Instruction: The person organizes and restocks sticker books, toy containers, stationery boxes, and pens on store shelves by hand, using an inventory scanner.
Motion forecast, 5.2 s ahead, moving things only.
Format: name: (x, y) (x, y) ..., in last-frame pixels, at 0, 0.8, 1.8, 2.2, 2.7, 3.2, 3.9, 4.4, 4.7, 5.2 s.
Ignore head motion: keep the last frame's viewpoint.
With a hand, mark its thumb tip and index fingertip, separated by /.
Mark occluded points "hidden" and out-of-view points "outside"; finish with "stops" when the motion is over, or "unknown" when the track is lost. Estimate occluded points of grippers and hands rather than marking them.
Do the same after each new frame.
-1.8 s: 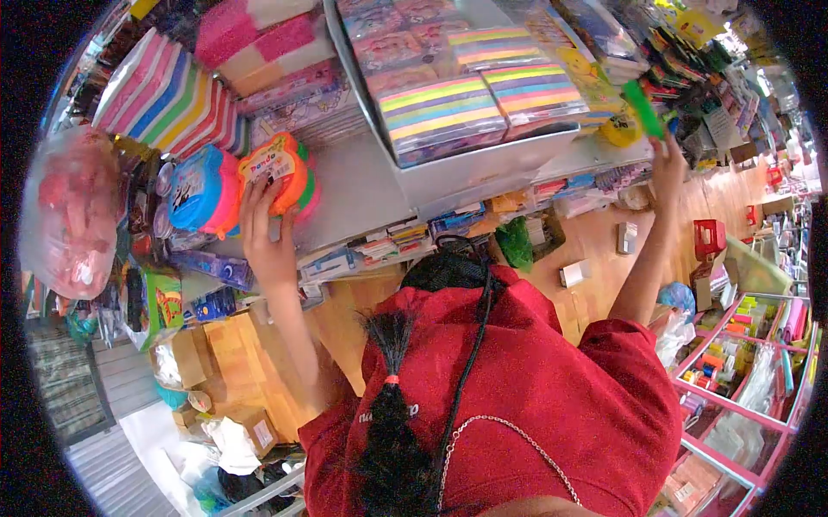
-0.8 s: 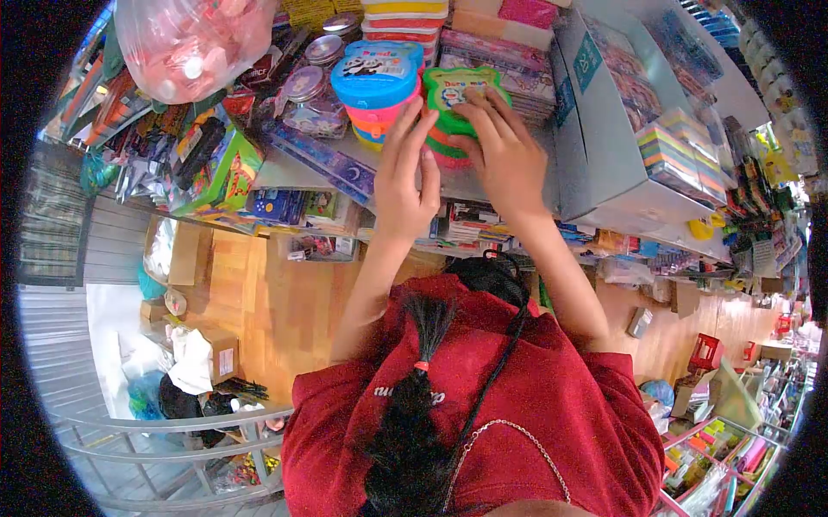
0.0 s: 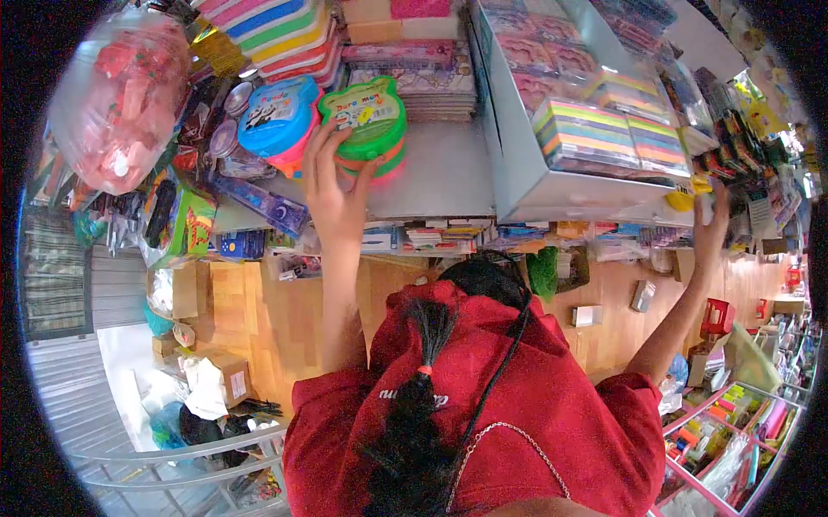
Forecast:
yellow panda-shaped container: (683, 198) (768, 215) (350, 100) (352, 96) (359, 96) stops
pink and purple stationery packs: (399, 56) (399, 56) (399, 56) (399, 56) (409, 51) (420, 93) (624, 312) (705, 257) (687, 196) (683, 196)
left hand: (372, 159)/(346, 129) (370, 160)/(344, 129) (338, 148)/(331, 112) (367, 138)/(355, 110) (365, 136)/(360, 112) (366, 132)/(359, 108) (639, 333)/(639, 317) (717, 192)/(719, 175) (709, 139)/(711, 115) (677, 141)/(698, 109)
right hand: (705, 195)/(719, 181) (760, 268)/(764, 258) (415, 94)/(417, 55) (429, 71)/(430, 41) (431, 63)/(436, 51) (433, 136)/(435, 124) (644, 338)/(630, 315) (697, 282)/(694, 269) (696, 221)/(701, 202) (694, 167)/(698, 153)

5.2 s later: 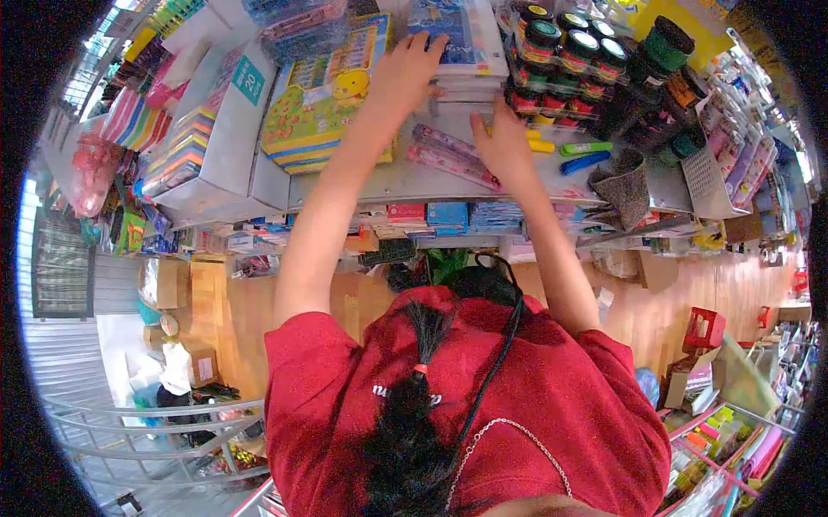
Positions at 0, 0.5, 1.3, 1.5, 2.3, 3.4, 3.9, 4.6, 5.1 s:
pair of yellow pens: (538, 141) (538, 141) (538, 141) (538, 141) (516, 138) (439, 112) (187, 95) (195, 132) (203, 138)
green pen: (585, 149) (585, 149) (585, 149) (585, 149) (570, 155) (548, 142) (499, 142) (369, 133) (374, 151)
blue pen: (585, 163) (585, 163) (585, 163) (582, 163) (572, 166) (566, 147) (512, 142) (369, 125) (376, 142)
left hand: (439, 91)/(445, 36) (434, 89)/(442, 41) (418, 87)/(428, 42) (447, 83)/(449, 40) (516, 139)/(512, 128) (389, 133)/(409, 98) (177, 108)/(187, 89) (182, 136)/(193, 125) (196, 136)/(199, 117)
right hand: (470, 113)/(497, 94) (469, 98)/(498, 88) (474, 120)/(494, 98) (557, 153)/(554, 126) (588, 173)/(575, 140) (574, 159)/(563, 134) (491, 152)/(488, 131) (350, 135)/(364, 128) (358, 155)/(372, 139)

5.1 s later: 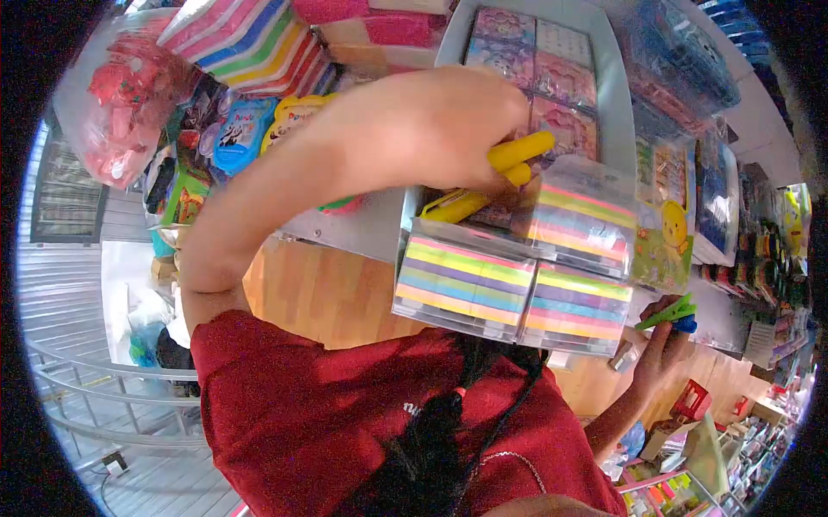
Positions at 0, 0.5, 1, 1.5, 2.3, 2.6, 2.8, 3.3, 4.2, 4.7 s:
pair of yellow pens: (492, 177) (441, 211) (456, 196) (444, 192) (435, 193) (440, 209) (437, 209) (442, 211) (507, 188) hidden
green pen: (666, 313) (668, 316) (710, 303) (668, 80) (452, 161) (466, 169) (455, 162) (452, 171) hidden hidden
blue pen: (684, 324) (686, 328) (734, 314) (702, 126) (549, 127) (563, 82) (522, 109) (526, 166) hidden hidden
left hand: (497, 178)/(494, 130) (488, 146)/(492, 78) (482, 166)/(485, 107) (473, 147)/(481, 101) (476, 161)/(467, 90) (491, 175)/(493, 96) (475, 187)/(482, 101) (471, 185)/(481, 96) (414, 174)/(382, 76) (618, 452)/(629, 420)
right hand: (664, 321)/(669, 301) (664, 324)/(670, 302) (714, 312)/(721, 281) (687, 71)/(672, 38) (498, 132)/(522, 112) (519, 65)/(543, 29) (483, 44)/(555, 60) (522, 114)/(526, 107) (750, 379)/(754, 333) (702, 390)/(702, 371)

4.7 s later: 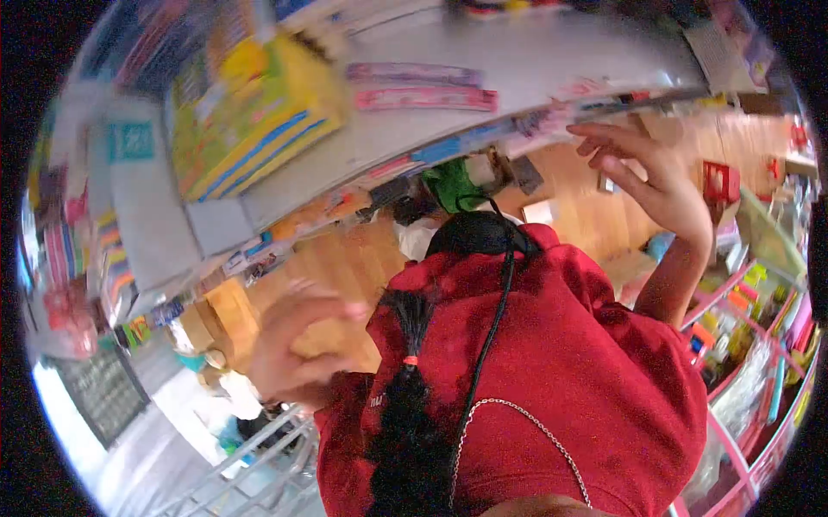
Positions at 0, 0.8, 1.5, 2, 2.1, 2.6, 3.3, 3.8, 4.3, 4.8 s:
pink and purple stationery packs: (420, 88) (420, 88) (420, 88) (420, 88) (420, 88) (420, 88) (420, 88) (420, 88) (454, 89) (543, 82)
gray cleaning cloth: (525, 173) (525, 173) (521, 173) (554, 221) (561, 232) (588, 242) (590, 232) (406, 210) (394, 150) (449, 196)
open yellow cardboard box: (540, 213) (540, 213) (540, 213) (547, 216) (547, 208) (571, 205) (631, 273) (678, 194) (597, 66) (632, 77)
left hand: (348, 365)/(348, 308) (514, 220)/(510, 219) (518, 192)/(519, 185) (538, 213)/(534, 213) (545, 216)/(542, 216) (571, 218)/(568, 218) (602, 265)/(589, 252) (445, 164)/(426, 133) (435, 112)/(419, 65) (523, 121)/(510, 42)
right hand: (600, 162)/(577, 132) (548, 292)/(545, 290) (554, 290)/(553, 287) (551, 290)/(550, 288) (549, 290)/(548, 288) (547, 281)/(541, 278) (666, 270)/(675, 237) (706, 224)/(701, 198) (643, 97)/(644, 90) (686, 89)/(692, 58)

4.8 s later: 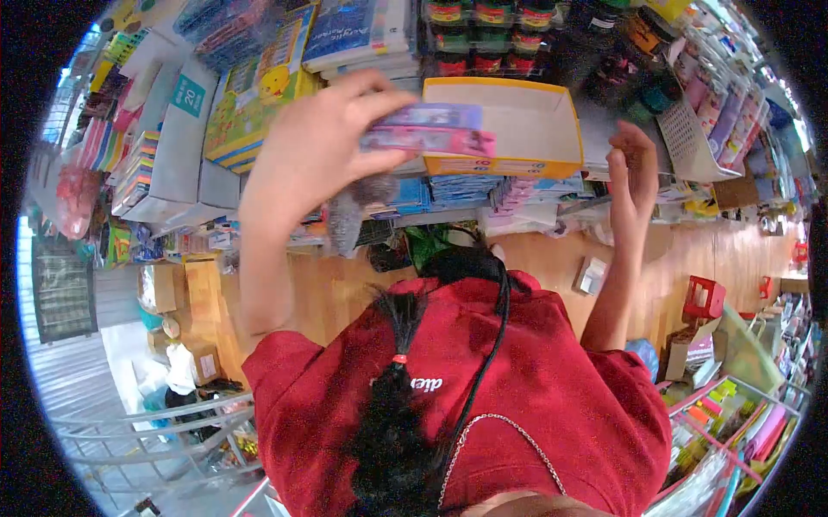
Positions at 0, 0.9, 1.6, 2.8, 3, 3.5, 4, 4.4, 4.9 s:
pink and purple stationery packs: (427, 131) (478, 111) (468, 114) (474, 108) stops
gray cleaning cloth: (356, 207) (420, 191) (424, 187) (565, 128) (633, 164) (597, 119) hidden hidden hidden
left hand: (396, 153)/(400, 100) (426, 147)/(414, 119) (425, 148)/(413, 122) (468, 194)/(489, 143) (626, 178)/(628, 120) (480, 111)/(476, 107) (260, 211)/(245, 218) (143, 234)/(139, 252) (147, 227)/(147, 229)
right hand: (601, 152)/(617, 123) (520, 123)/(509, 91) (513, 125)/(500, 92) (560, 224)/(533, 107) (615, 183)/(628, 120) (592, 146)/(610, 104) (614, 129)/(628, 114) (620, 133)/(634, 117) (610, 156)/(620, 135)

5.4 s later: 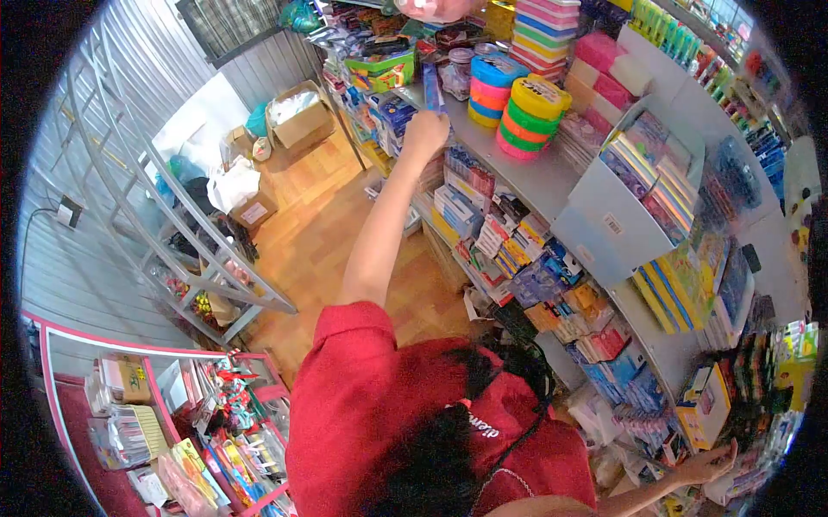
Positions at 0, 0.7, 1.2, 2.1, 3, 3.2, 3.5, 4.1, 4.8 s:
pink and purple stationery packs: (708, 394) (708, 394) (708, 394) (730, 402) (693, 341) (691, 340) stops
open yellow cardboard box: (704, 406) (704, 406) (704, 406) (701, 408) (696, 442) (698, 441) (698, 439) (719, 382) (751, 309)
long blue ruler pack: (432, 90) (703, 410) (727, 428) (742, 432) (729, 482) (732, 481) (731, 485) hidden (758, 450)
left hand: (445, 114)/(433, 122) (653, 411)/(677, 381) (722, 409)/(734, 391) (716, 401)/(730, 384) (691, 330)/(691, 329) (689, 330)/(688, 326) (701, 348)/(706, 340) (699, 423)/(717, 416) (753, 347)/(764, 332)
right hand: (730, 447)/(737, 440) (713, 451)/(741, 429) (722, 459)/(735, 444) (698, 451)/(714, 440) (681, 487)/(686, 488) (685, 486)/(688, 487) (686, 485)/(691, 487) (724, 442)/(734, 429) (722, 452)/(724, 444)

